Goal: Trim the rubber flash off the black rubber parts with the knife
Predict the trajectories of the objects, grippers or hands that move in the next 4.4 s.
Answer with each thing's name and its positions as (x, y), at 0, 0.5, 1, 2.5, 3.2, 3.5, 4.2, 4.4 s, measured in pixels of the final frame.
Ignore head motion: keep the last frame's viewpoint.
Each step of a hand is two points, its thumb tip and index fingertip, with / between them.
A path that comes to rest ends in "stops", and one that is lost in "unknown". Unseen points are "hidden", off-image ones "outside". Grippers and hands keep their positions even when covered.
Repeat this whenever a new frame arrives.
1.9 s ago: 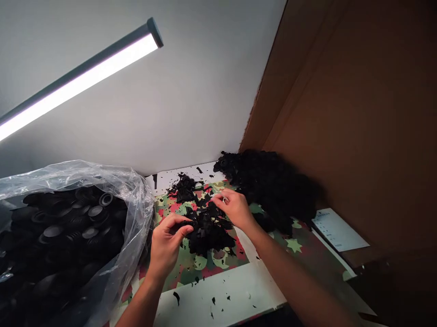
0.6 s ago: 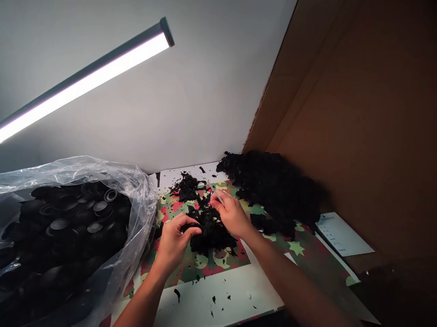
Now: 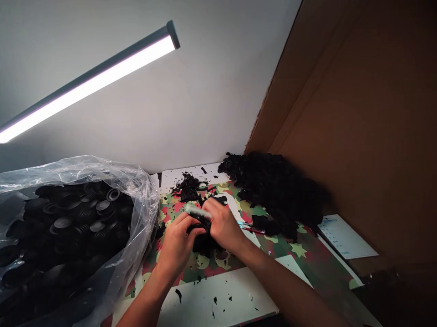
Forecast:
white-handled trimming knife: (198, 213) (218, 202) (217, 203) (239, 195) (245, 224) (243, 222) (235, 241) (234, 246)
round black rubber part: (195, 226) (185, 222) (187, 218) (184, 217) (190, 219) (190, 214) (195, 215) (195, 216)
left hand: (199, 226)/(200, 230) (195, 223)/(193, 218) (194, 223)/(188, 213) (181, 217)/(191, 210) (183, 216)/(187, 204) (188, 218)/(191, 202) (193, 221)/(195, 204) (194, 220)/(196, 204)
right hand: (213, 212)/(209, 216) (207, 203)/(209, 217) (207, 201)/(211, 218) (217, 198)/(226, 203) (230, 209)/(205, 217) (218, 216)/(208, 214) (203, 227)/(206, 234) (202, 227)/(201, 234)

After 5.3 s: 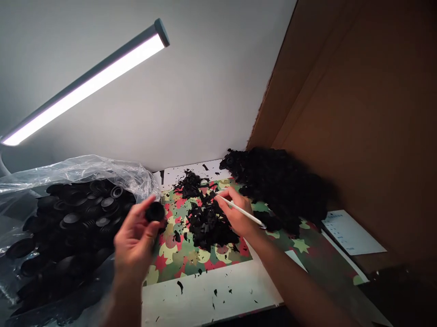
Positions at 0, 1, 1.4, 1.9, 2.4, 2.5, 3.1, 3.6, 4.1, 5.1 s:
white-handled trimming knife: (239, 210) (229, 225) (221, 237) (216, 244) (234, 209) (223, 203) (201, 224) (221, 203) (221, 190) (203, 216)
round black rubber part: hidden (189, 209) (188, 218) (187, 220) (186, 211) (186, 211) (192, 217) (206, 216) (194, 218) (191, 219)
left hand: (159, 215)/(152, 196) (196, 212)/(193, 201) (196, 220)/(188, 195) (195, 223)/(188, 194) (192, 215)/(192, 201) (191, 214)/(192, 202) (200, 219)/(202, 211) (203, 217)/(208, 213) (204, 217)/(204, 215) (190, 218)/(198, 218)
right hand: (217, 196)/(217, 201) (211, 203)/(203, 200) (199, 220)/(196, 222) (196, 222)/(190, 226) (217, 204)/(216, 207) (215, 204)/(210, 207) (202, 213)/(201, 220) (208, 204)/(207, 211) (213, 193)/(216, 198) (212, 201)/(208, 207)

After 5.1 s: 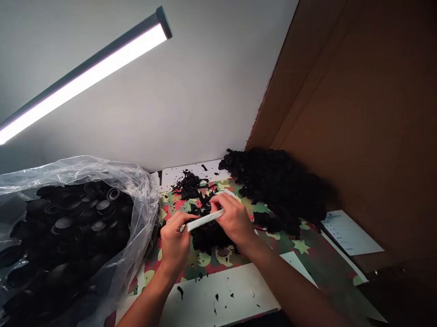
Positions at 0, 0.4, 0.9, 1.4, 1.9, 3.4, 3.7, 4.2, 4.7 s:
white-handled trimming knife: (203, 220) (203, 244) (222, 205) (251, 214) (238, 244) (234, 232) (219, 235) (212, 279) (216, 207)
round black rubber part: (190, 223) (192, 224) (185, 221) (191, 215) (190, 212) (194, 213) (197, 219) (187, 219) (185, 220)
left hand: (189, 222)/(198, 221) (191, 220)/(199, 222) (191, 219)/(194, 217) (190, 217)/(187, 208) (189, 216)/(184, 208) (192, 219)/(190, 208) (200, 228)/(193, 215) (181, 209)/(185, 217) (178, 208)/(181, 214)
right hand: (213, 204)/(208, 210) (201, 219)/(196, 223) (216, 200)/(215, 204) (225, 198)/(211, 207) (204, 223)/(208, 231) (208, 209)/(200, 204) (202, 208)/(207, 222) (199, 226)/(204, 242) (213, 205)/(211, 215)

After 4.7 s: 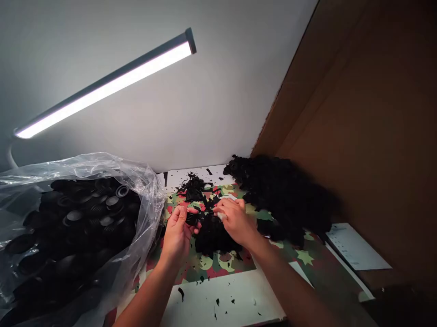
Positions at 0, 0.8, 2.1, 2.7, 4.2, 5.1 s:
white-handled trimming knife: (223, 210) (231, 222) (228, 206) (240, 198) (209, 246) (239, 199)
left hand: (187, 206)/(188, 213) (201, 220)/(199, 213) (207, 226)/(204, 223) (206, 225)/(203, 220) (202, 223)/(202, 224) (201, 223)/(189, 202)
right hand: (219, 207)/(216, 217) (205, 218)/(210, 232) (219, 200)/(221, 208) (229, 194)/(231, 205) (211, 220)/(205, 222) (230, 196)/(232, 203)

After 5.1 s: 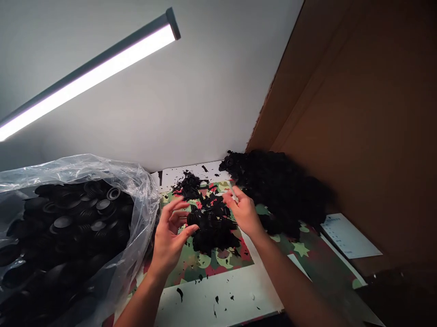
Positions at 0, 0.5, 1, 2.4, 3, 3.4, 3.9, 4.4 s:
white-handled trimming knife: (234, 196) (226, 200) (230, 197) (213, 198) (214, 200) (213, 201) (214, 201) (217, 202)
ragged black rubber flash sheet: (215, 232) (215, 232) (215, 232) (208, 228) (207, 233) (206, 235) (206, 232) (206, 231)
left hand: (196, 223)/(183, 202) (193, 223)/(177, 193) (98, 214)/(92, 197) (195, 216)/(186, 213) (192, 218)/(193, 204) (197, 217)/(191, 212) (194, 219)/(191, 204) (198, 221)/(191, 205)
right hand: (225, 193)/(227, 200) (220, 195)/(217, 199) (220, 201)/(225, 207) (210, 203)/(208, 204) (200, 214)/(204, 209) (201, 210)/(206, 216) (204, 209)/(210, 215) (202, 210)/(197, 208)

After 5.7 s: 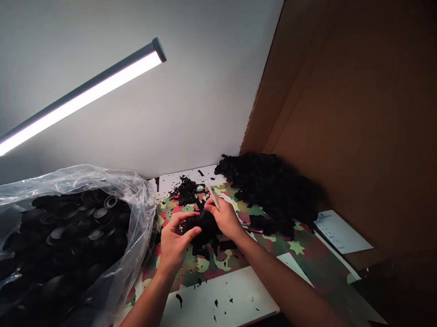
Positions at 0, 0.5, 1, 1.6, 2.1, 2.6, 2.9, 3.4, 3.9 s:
white-handled trimming knife: (213, 196) (214, 208) (202, 203) (212, 200) (208, 213) (205, 213) (204, 217) (205, 204) (198, 196)
ragged black rubber flash sheet: (207, 231) (203, 233) (203, 235) (202, 242) stops
left hand: (201, 226)/(195, 216) (193, 224)/(185, 216) (196, 224)/(192, 220) (182, 224)/(183, 209) (186, 219)/(188, 211) (185, 222)/(184, 215) (190, 224)/(187, 214) (197, 227)/(198, 217) (194, 223)/(194, 217)
right hand: (206, 205)/(207, 207) (199, 212)/(195, 211) (201, 212)/(202, 220) (202, 205)/(199, 205) (195, 216)/(195, 222) (190, 221)/(193, 230) (189, 221)/(190, 217) (195, 213)/(200, 219) (193, 209)/(195, 215)

